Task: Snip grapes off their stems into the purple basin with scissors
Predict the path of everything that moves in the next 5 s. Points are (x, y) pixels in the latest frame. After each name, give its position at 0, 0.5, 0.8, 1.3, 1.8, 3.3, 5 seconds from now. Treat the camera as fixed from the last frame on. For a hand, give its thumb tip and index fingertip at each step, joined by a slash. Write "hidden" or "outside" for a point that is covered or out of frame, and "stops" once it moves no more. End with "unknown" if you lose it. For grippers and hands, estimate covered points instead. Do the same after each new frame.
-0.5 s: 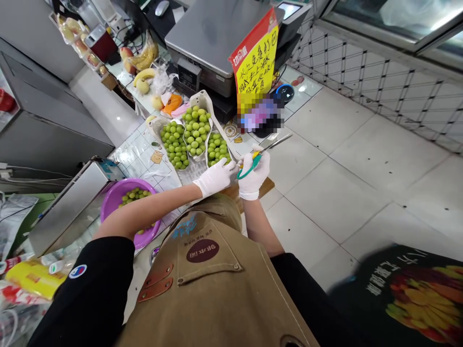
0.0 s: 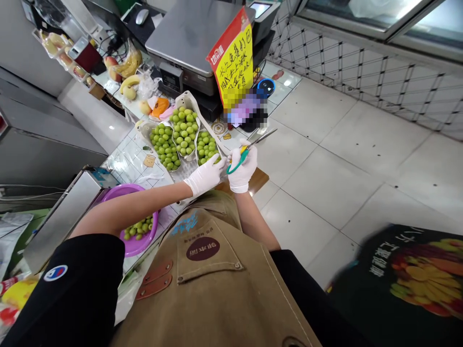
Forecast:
green and yellow scissors: (246, 148) (248, 147) (252, 148) (246, 153) hidden (123, 204) (120, 218)
large bunch of green grapes: (207, 147) (207, 147) (207, 147) (205, 145) (169, 136) (112, 225) hidden
left hand: (221, 175)/(224, 170) (221, 175)/(221, 173) (218, 173)/(219, 175) (202, 145)/(203, 147) (146, 102)/(156, 108) (89, 247)/(89, 229) unknown

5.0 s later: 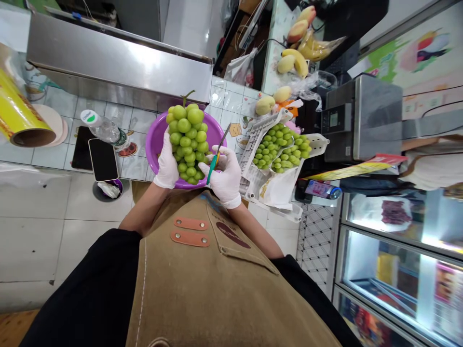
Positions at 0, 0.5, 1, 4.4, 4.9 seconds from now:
green and yellow scissors: (216, 156) (240, 163) (332, 230) (212, 165) (140, 175)
right hand: (195, 164)/(211, 149) (224, 171)/(231, 155) (338, 313)/(255, 210) (198, 175)/(207, 163) (124, 183)/(144, 177)

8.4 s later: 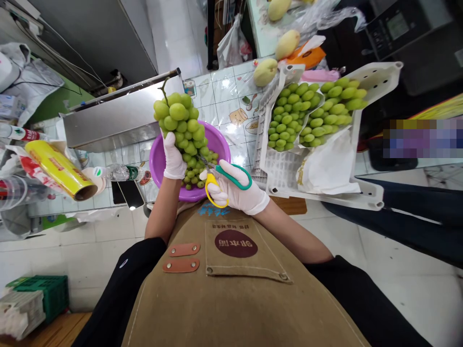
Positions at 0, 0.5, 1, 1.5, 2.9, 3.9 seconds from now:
green and yellow scissors: (213, 171) (211, 170) (212, 174) (211, 173) (224, 174) (197, 156)
large bunch of green grapes: (181, 127) (180, 130) (178, 130) (176, 126) (168, 125) (145, 145)
left hand: (163, 129)/(176, 116) (158, 131)/(169, 114) (154, 135)/(177, 119) (166, 134)/(171, 116) (152, 134)/(166, 117) (137, 142)/(141, 127)
right hand: (215, 159)/(200, 176) (209, 157)/(199, 176) (211, 163)/(199, 182) (213, 162)/(194, 173) (223, 162)/(212, 181) (203, 164)/(201, 154)

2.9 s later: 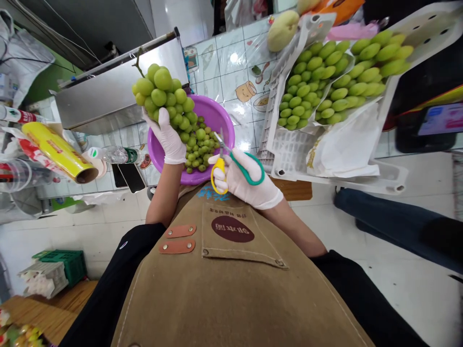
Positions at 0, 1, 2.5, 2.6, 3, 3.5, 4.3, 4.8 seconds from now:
green and yellow scissors: (227, 153) (199, 137) (217, 154) (215, 153) (207, 152) (212, 149) (223, 141) (220, 142)
large bunch of green grapes: (165, 99) (141, 123) (181, 130) stops
small sprig of green grapes: hidden hidden (192, 131) (193, 129) (193, 131) (200, 126) (207, 114) (203, 113)
left hand: (148, 111)/(163, 91) (132, 120)/(136, 104) (176, 118)/(191, 112) (173, 117)/(192, 111) (177, 121)/(189, 112) (185, 114)/(198, 105) (190, 96)/(210, 92) (183, 96)/(205, 94)
right hand: (226, 140)/(213, 161) (205, 146)/(203, 135) (208, 161)/(215, 137) (208, 162)/(214, 139) (205, 163)/(207, 142) (209, 158)/(210, 146) (216, 144)/(221, 135) (218, 152)/(221, 133)

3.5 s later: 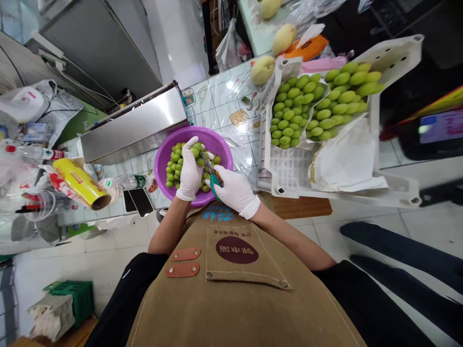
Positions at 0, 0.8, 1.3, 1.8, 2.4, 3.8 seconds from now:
green and yellow scissors: (212, 172) (222, 163) (218, 165) (220, 167) (217, 172) (229, 169)
small sprig of green grapes: (198, 153) (204, 142) (200, 142) (201, 145) (200, 153) hidden
left hand: (184, 145)/(195, 136) (188, 129)/(205, 124) (182, 130)/(200, 127) (183, 131)/(200, 129) (184, 142)/(200, 135) (176, 163)/(162, 150)
right hand: (209, 180)/(210, 169) (215, 167)/(220, 157) (218, 174)/(218, 156) (222, 172)/(220, 158) (220, 178)/(219, 173) (219, 172)/(222, 166)

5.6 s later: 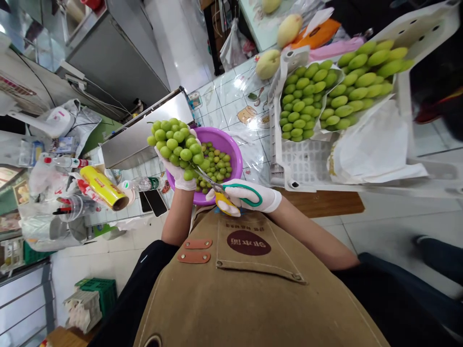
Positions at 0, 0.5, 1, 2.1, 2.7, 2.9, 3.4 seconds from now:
green and yellow scissors: (219, 189) (216, 183) (222, 180) (226, 175) (222, 172) stops
right hand: (222, 190)/(213, 204) (209, 194)/(210, 189) (218, 189)/(216, 191) (226, 169)/(216, 185) (220, 174)/(213, 182) (216, 174)/(215, 181) (212, 181)/(215, 179)

